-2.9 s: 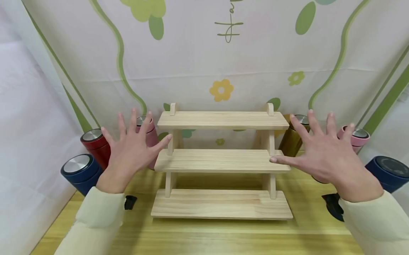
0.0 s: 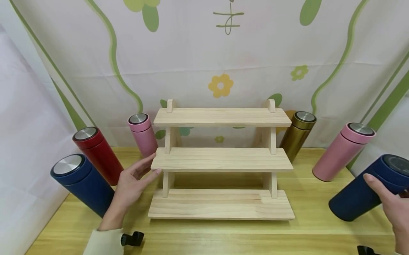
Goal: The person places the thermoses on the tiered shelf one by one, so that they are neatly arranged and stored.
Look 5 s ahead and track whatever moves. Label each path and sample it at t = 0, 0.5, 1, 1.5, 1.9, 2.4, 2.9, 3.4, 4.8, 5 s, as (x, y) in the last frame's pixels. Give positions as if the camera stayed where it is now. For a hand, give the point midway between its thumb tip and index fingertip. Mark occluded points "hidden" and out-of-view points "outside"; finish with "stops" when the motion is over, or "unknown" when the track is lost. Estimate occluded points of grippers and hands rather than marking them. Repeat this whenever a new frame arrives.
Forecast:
dark blue thermos: (369, 188) (373, 188) (375, 189) (375, 190) (375, 191) (373, 191) (379, 189) (380, 191) (355, 149) (350, 141)
right hand: (398, 168) (376, 175) (366, 179) (368, 177) (363, 180) (362, 180) (363, 177) (360, 176) (326, 136) (319, 131)

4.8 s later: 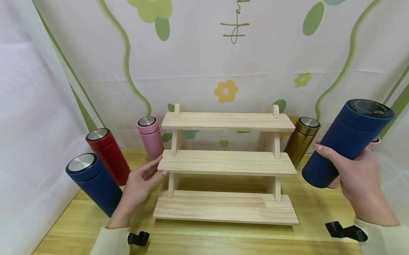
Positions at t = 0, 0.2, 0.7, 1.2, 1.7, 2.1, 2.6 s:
dark blue thermos: (345, 144) (341, 138) (321, 122) (294, 112) (271, 97) (255, 91) (232, 84)
right hand: (329, 140) (322, 135) (302, 121) (277, 111) (254, 96) (241, 88) (220, 82)

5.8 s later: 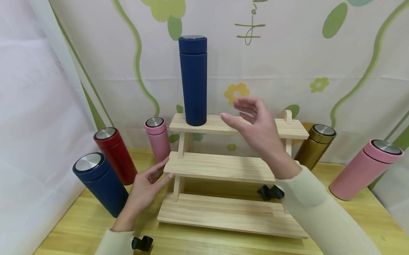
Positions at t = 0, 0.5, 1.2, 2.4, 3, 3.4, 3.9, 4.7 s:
right hand: (232, 107) (285, 146) (331, 168) (391, 173) (363, 171) (356, 171) stops

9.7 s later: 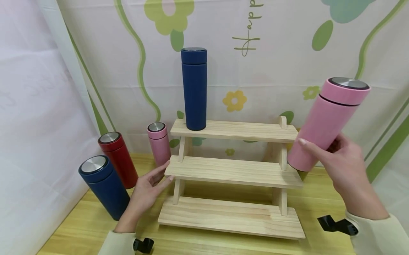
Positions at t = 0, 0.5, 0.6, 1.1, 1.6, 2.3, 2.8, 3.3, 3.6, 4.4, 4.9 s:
pink thermos: (327, 124) (307, 110) (305, 108) (301, 100) (289, 95) (285, 93) stops
right hand: (310, 138) (296, 120) (294, 118) (290, 110) (278, 103) (276, 102) (276, 102) (284, 100) (299, 107) (318, 151) (325, 164)

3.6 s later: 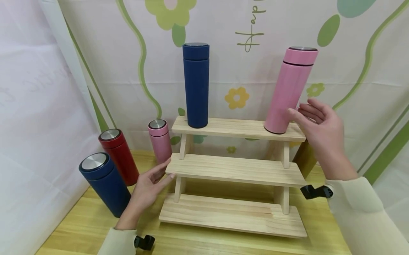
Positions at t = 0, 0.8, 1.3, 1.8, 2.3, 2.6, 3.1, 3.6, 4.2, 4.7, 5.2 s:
gold thermos: (305, 157) (305, 157) (305, 157) (305, 157) (305, 157) (305, 157) (305, 157) (305, 157) (320, 150) stops
right hand: (303, 105) (322, 150) (329, 163) (328, 166) (324, 166) (323, 166) (327, 162) (321, 158) (310, 159) (307, 158) (306, 159)

